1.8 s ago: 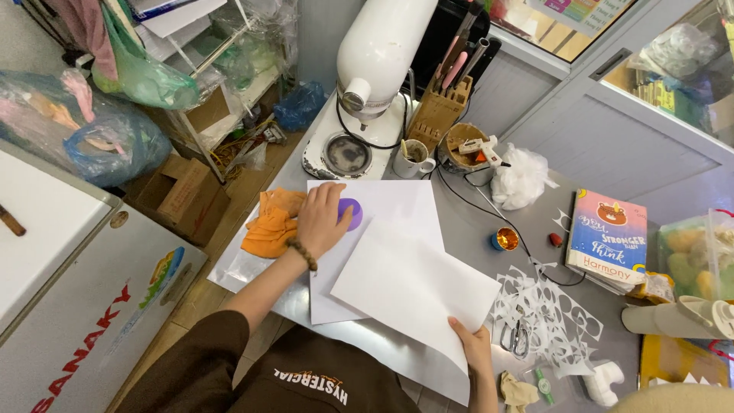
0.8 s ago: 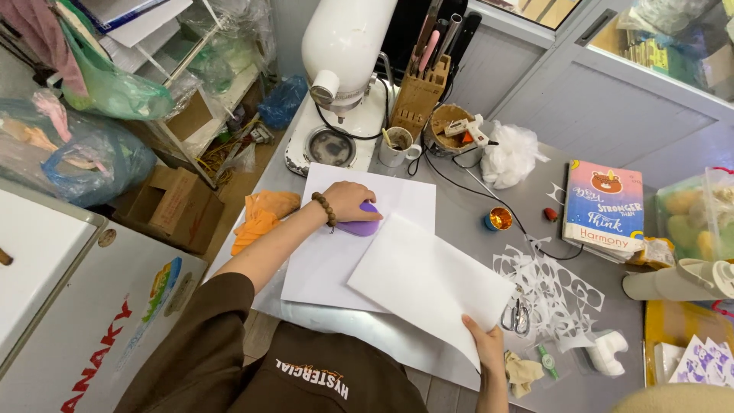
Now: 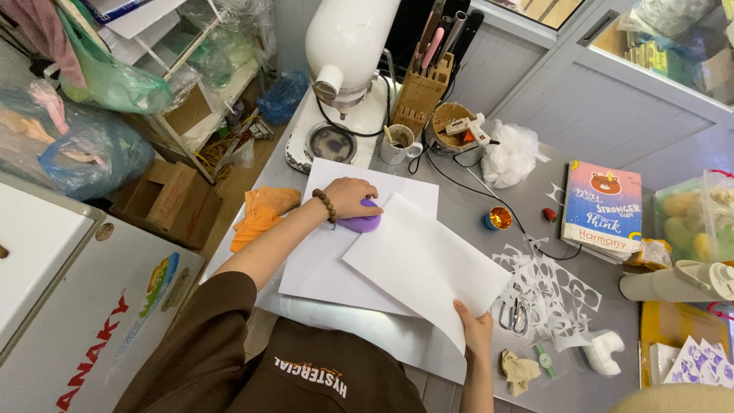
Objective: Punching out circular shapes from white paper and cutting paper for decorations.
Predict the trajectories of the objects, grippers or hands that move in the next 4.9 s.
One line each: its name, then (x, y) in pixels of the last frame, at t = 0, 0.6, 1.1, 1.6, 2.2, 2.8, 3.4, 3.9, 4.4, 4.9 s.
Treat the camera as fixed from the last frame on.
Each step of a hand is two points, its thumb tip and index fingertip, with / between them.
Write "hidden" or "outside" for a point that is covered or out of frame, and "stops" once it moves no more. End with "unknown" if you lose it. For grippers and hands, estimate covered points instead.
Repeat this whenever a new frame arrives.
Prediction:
purple circle punch: (361, 218) (364, 215) (367, 216) (369, 216) (379, 206) stops
white paper sheet for circles: (427, 266) (402, 272) (401, 272) (401, 279) (417, 265) (415, 256) (412, 256) (428, 243) (447, 250) (451, 245)
left hand: (379, 213)/(372, 199) (374, 226)/(366, 205) (378, 222)/(365, 204) (378, 220)/(367, 205) (386, 219)/(392, 181) (389, 210)/(394, 187) (384, 215)/(388, 199) (387, 221)/(397, 183) stops
right hand: (459, 305)/(461, 303) (442, 296)/(445, 295) (441, 299)/(444, 297) (445, 296)/(447, 298) (457, 288)/(458, 292) (455, 274)/(456, 276) (452, 274)/(453, 277) (462, 265)/(462, 267) (483, 275)/(484, 275) (485, 272)/(487, 274)

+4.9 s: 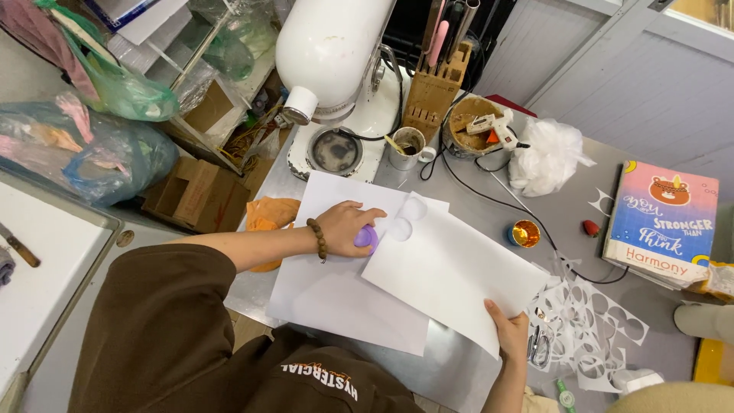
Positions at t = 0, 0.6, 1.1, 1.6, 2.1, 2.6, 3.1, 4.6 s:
white paper sheet for circles: (454, 268) (446, 261) (422, 248) (419, 250) (446, 245) (437, 232) (436, 231) (432, 252)
left hand: (369, 247)/(382, 214) (367, 248)/(380, 217) (369, 248)/(380, 216) (368, 248)/(369, 228) (371, 249)/(386, 216) (371, 247)/(387, 213) (372, 245)/(385, 216) (378, 280)/(378, 257)
right hand: (489, 304)/(493, 303) (479, 294)/(482, 294) (458, 276)/(463, 275) (458, 275)/(462, 274) (476, 274)/(481, 273) (467, 260)/(472, 259) (465, 256)/(470, 256) (436, 325)/(430, 325)

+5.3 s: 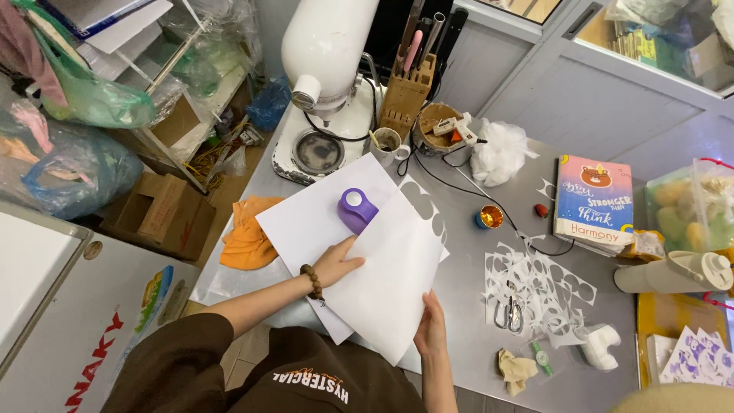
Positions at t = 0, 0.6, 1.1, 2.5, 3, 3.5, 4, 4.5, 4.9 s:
white paper sheet for circles: (388, 270) (405, 273) (401, 279) (384, 266) (384, 264) (388, 242) (385, 239) (385, 237) (393, 227)
left hand: (359, 261)/(364, 243) (368, 266)/(370, 251) (362, 219)/(361, 199) (377, 213)/(360, 209) (369, 214)/(362, 207) (373, 214)/(372, 185) (374, 213)/(373, 193) (369, 212)/(367, 202) (373, 218)/(375, 189)
right hand: (427, 297)/(416, 282) (430, 297)/(430, 295) (434, 289)/(433, 286) (417, 266)/(414, 262) (417, 268)/(414, 262) (416, 246)/(418, 244) (415, 243)/(417, 241) (417, 243)/(415, 239) (418, 228)/(420, 227)

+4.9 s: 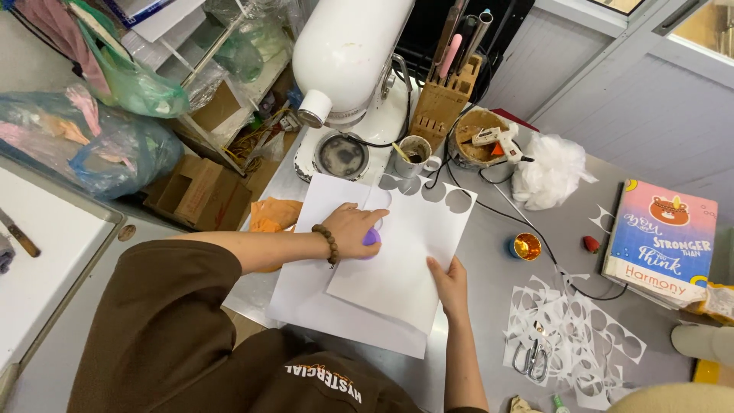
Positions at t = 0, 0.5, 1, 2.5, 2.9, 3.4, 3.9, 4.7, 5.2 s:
purple circle punch: (369, 239) (368, 241) (374, 242) (371, 246) (365, 253) (362, 253) (363, 253) (370, 251) (363, 251)
white paper sheet for circles: (401, 252) (400, 252) (417, 239) (434, 230) (457, 241) (420, 246) (418, 259) stops
plain white backing sheet: (333, 273) (333, 273) (333, 273) (333, 273) (333, 273) (353, 290) (357, 275) stops
left hand: (376, 246)/(384, 212) (376, 247)/(380, 226) (380, 249)/(399, 210) (387, 247)/(399, 209) (375, 234)/(384, 208) (370, 241)/(367, 219) (379, 258)/(369, 234) (382, 256)/(370, 240) (376, 258)/(366, 240)
right hand: (428, 258)/(432, 255) (430, 257)/(433, 253) (445, 251)/(450, 245) (461, 241)/(466, 235) (477, 267)/(486, 262) (428, 276)/(442, 269) (422, 287)/(438, 280) (426, 293)/(439, 290) (423, 289)/(432, 283)

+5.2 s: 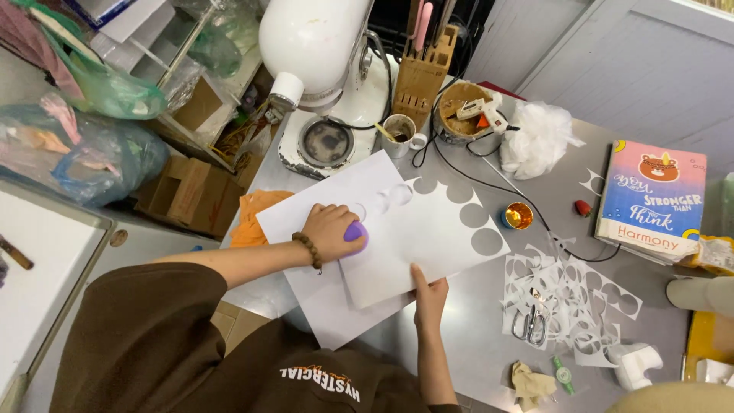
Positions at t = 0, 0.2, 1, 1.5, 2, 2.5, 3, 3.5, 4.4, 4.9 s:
purple circle punch: (353, 234) (352, 234) (350, 237) (345, 241) (351, 238) (348, 241) (342, 246) (314, 268) stops
white paper sheet for circles: (413, 239) (405, 243) (404, 218) (401, 223) (397, 197) (390, 196) (427, 201) (469, 247) (413, 271) (408, 309)
left hand: (365, 240)/(356, 224) (366, 241)/(359, 219) (365, 239)/(359, 209) (359, 246)/(352, 227) (364, 232)/(364, 206) (356, 232)/(360, 211) (360, 234)/(357, 201) (415, 307)/(420, 286) (369, 269)/(377, 255) (375, 273)/(378, 268)
right hand: (415, 269)/(424, 263) (413, 275)/(415, 276) (405, 251)/(400, 269) (402, 254)/(398, 278) (398, 230)/(390, 252) (395, 227)/(391, 241) (426, 233)/(416, 251) (440, 289)/(423, 299) (458, 330)/(479, 309) (426, 315)/(433, 302)

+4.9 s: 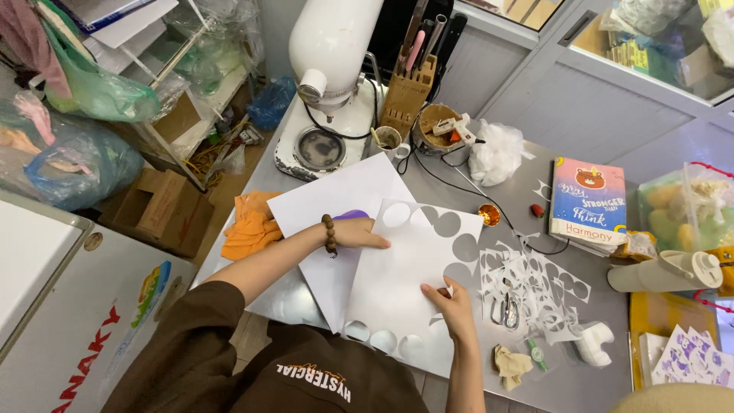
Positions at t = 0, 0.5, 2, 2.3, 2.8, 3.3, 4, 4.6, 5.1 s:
purple circle punch: (352, 218) (355, 228) (320, 202) (321, 199) (307, 197) (377, 280) stops
white paper sheet for circles: (411, 281) (423, 279) (442, 289) (437, 283) (439, 285) (466, 281) (465, 290) (460, 294) (457, 295)
pile of white paper circles: hidden hidden (347, 226) (347, 226) (347, 226) (347, 226) (343, 219) (358, 217) (363, 203)
left hand: (384, 245)/(383, 245) (362, 238)/(350, 215) (314, 183)/(316, 197) (313, 179)/(316, 198) (296, 179)/(300, 191) (381, 283)/(370, 265) (330, 208)/(333, 202) (351, 230)/(355, 210) (350, 212)/(362, 192)
right hand: (425, 288)/(429, 279) (444, 286)/(448, 285) (457, 301)/(468, 295) (453, 295)/(456, 293) (454, 298)/(459, 293) (479, 298)/(481, 297) (478, 303)/(480, 299) (476, 307)/(476, 307) (473, 306)/(475, 305)

